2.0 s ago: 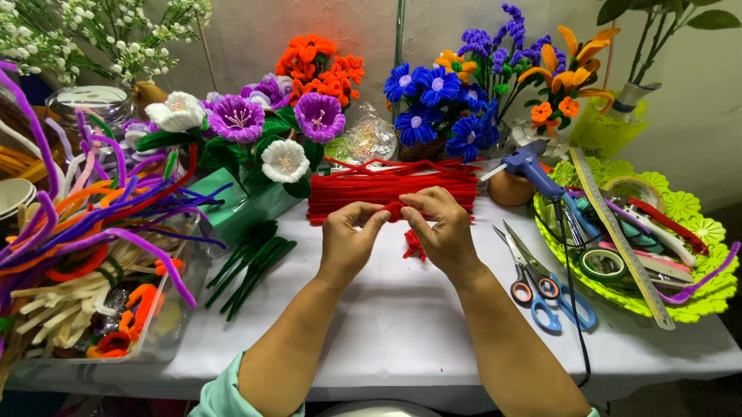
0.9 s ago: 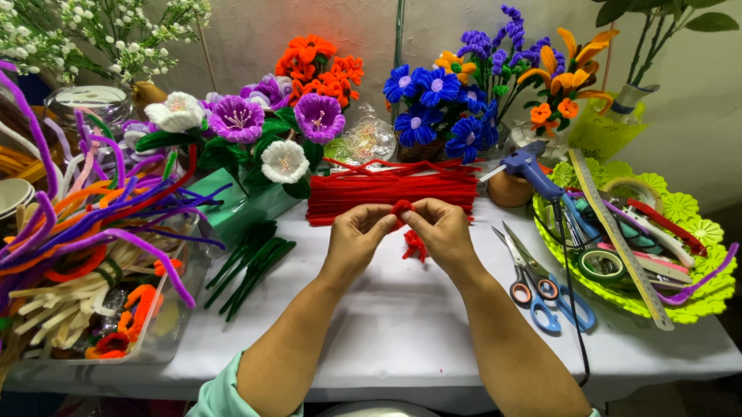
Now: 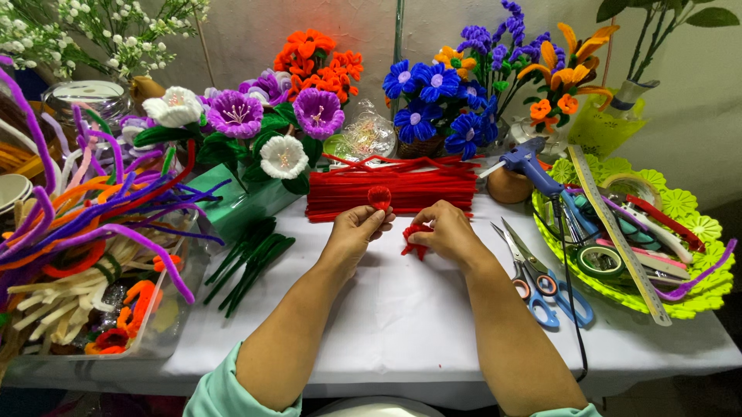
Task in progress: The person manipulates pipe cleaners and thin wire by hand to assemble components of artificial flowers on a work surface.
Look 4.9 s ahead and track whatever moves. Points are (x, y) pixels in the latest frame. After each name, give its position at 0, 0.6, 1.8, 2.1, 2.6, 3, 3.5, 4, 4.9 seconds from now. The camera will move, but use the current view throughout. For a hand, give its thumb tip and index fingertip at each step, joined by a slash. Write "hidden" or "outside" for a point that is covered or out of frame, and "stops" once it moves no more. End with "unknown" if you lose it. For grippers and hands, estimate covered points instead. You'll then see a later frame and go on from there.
red pipe cleaner petal: (379, 197) (389, 202) (391, 209) (394, 209) (390, 214) (387, 214) (379, 207) stops
red pipe cleaner petal: (416, 235) (412, 205) (413, 200) (415, 199) (412, 201) (409, 206) (400, 199) (393, 195) (393, 195)
red pipe cleaner petal: hidden (418, 239) (418, 239) (418, 239) (418, 239) (418, 239) (418, 239) (412, 242) (401, 209)
left hand: (385, 211)/(392, 211) (404, 216)/(404, 210) (406, 225)/(410, 218) (403, 223)/(414, 218) (402, 225)/(410, 230) (402, 227)/(408, 237) (397, 221)/(400, 225) (393, 218)/(397, 218) (392, 218)/(395, 217)
right hand: (412, 239)/(413, 226) (413, 201)/(417, 193) (409, 210)/(413, 189) (407, 210)/(414, 188) (403, 212)/(409, 186) (400, 220)/(400, 193) (416, 195)/(407, 189) (421, 242)/(412, 230) (405, 215)/(410, 208)

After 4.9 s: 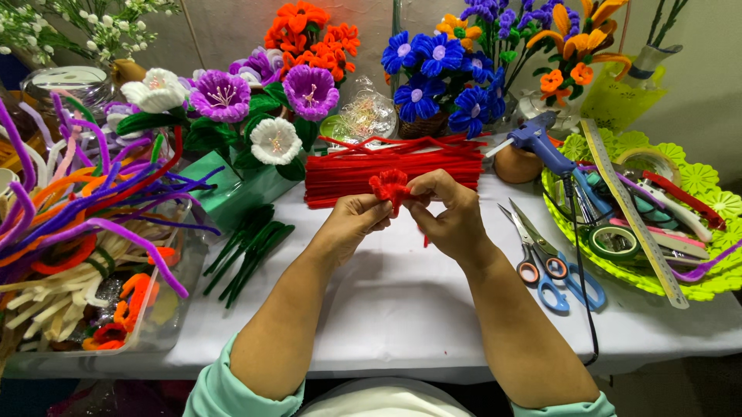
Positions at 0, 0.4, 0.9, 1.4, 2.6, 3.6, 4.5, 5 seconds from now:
red pipe cleaner petal: (381, 186) (384, 188) (385, 192) (407, 207) (419, 209) (422, 216) (362, 165) (367, 169)
left hand: (393, 202)/(397, 201) (395, 206)/(397, 204) (405, 200)/(411, 200) (403, 218)/(406, 207) (404, 211)/(408, 207) (417, 228)/(417, 242) (357, 179)/(375, 194) (365, 180)/(385, 192)
right hand: (406, 199)/(411, 192) (401, 200)/(402, 189) (395, 209)/(399, 190) (381, 215)/(403, 163) (400, 198)/(408, 198) (395, 212)/(404, 200) (426, 238)/(422, 217) (415, 215)/(410, 200)

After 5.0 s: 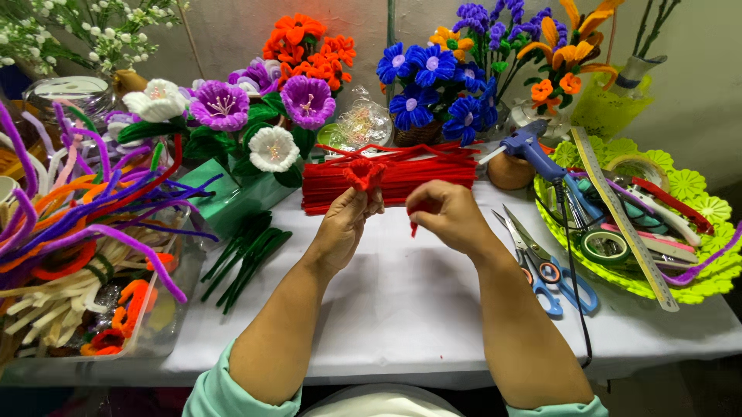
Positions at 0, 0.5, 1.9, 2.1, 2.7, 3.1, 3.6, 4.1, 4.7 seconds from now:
red pipe cleaner petal: (363, 175) (377, 184) (378, 186) (377, 184) (403, 203) (415, 216) (417, 209) (407, 207) (391, 202)
red pipe cleaner petal: (417, 214) (398, 198) (399, 192) (399, 190) (422, 219) hidden hidden hidden hidden
left hand: (361, 185)/(381, 198) (382, 196)/(394, 207) (383, 203)/(389, 211) (383, 202)/(392, 212) (402, 220)/(405, 234) (408, 225)/(408, 244) (402, 221)/(412, 225) (405, 232)/(400, 237) (394, 215)/(393, 214)
right hand: (411, 220)/(405, 205) (395, 200)/(396, 185) (396, 205)/(393, 202) (397, 203)/(395, 200) (380, 233)/(400, 163) (386, 219)/(393, 203) (398, 197)/(402, 199) (385, 208)/(397, 200) (374, 244)/(389, 168)

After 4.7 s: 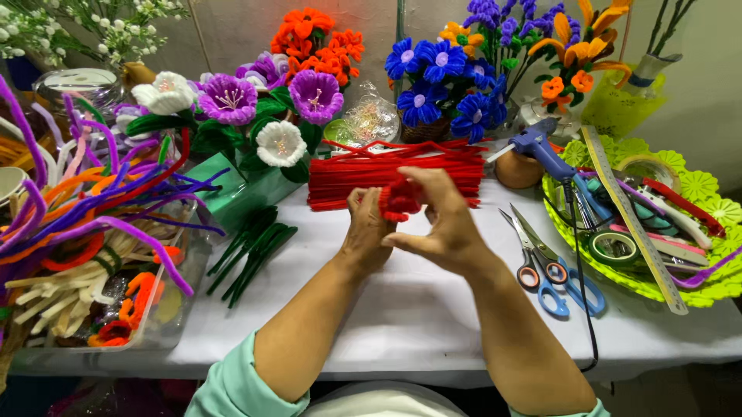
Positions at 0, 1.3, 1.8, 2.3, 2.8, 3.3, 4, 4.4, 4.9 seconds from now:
red pipe cleaner petal: (398, 199) (384, 198) (366, 221) (378, 224) (352, 222) (356, 225) (388, 237) (395, 242) (398, 242)
left hand: (400, 212)/(399, 212) (376, 220)/(383, 215) (351, 225)/(357, 199) (387, 239)/(387, 197) (338, 249)/(330, 196) (354, 249)/(351, 214) (385, 229)/(387, 208) (386, 222)/(392, 205) (393, 224)/(395, 222)
right hand: (380, 241)/(397, 166) (431, 197)/(421, 189) (446, 178)/(447, 181) (454, 170)/(458, 178) (417, 206)/(410, 188) (366, 237)/(357, 212) (416, 215)/(414, 198) (420, 220)/(418, 202) (428, 224)/(424, 205)

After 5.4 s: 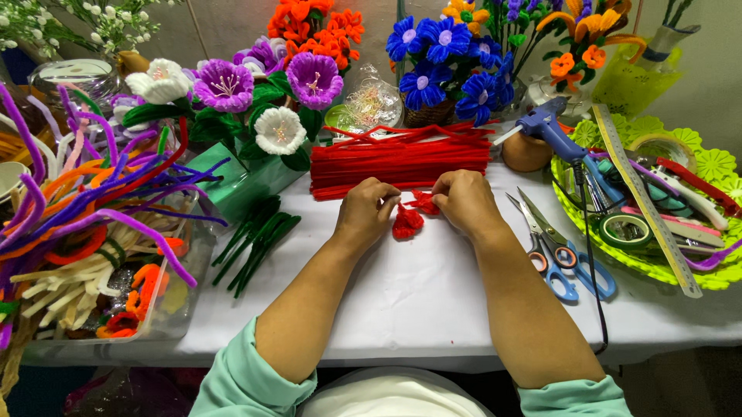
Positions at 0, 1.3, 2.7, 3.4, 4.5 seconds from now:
small brown clay pot: (525, 152) (525, 152) (525, 152) (525, 152) (545, 147)
left hand: (397, 198)/(399, 192) (417, 232)/(426, 195) (454, 255)/(462, 256) (449, 249)/(466, 252) (530, 169)/(551, 140)
right hand: (434, 196)/(433, 192) (394, 195)/(382, 196) (515, 99)/(521, 96) (551, 148)/(562, 127) (560, 141)/(569, 120)

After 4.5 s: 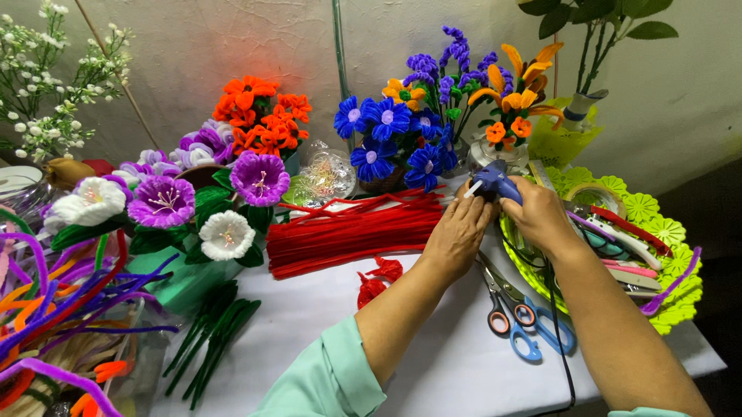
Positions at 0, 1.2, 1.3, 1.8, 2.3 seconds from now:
blue hot glue gun: (495, 182) (543, 169) (544, 171) (510, 197) (501, 210)
small brown clay pot: (488, 210) (479, 196) (479, 195) (481, 216) (478, 195)
left hand: (478, 230)/(492, 203) (484, 216)/(467, 208) (484, 214)/(468, 205) (486, 211)/(478, 208) (475, 221)/(476, 217)
right hand: (502, 201)/(507, 179) (550, 193)/(541, 193) (554, 196)/(540, 196) (534, 247)/(519, 228) (514, 280)/(501, 244)

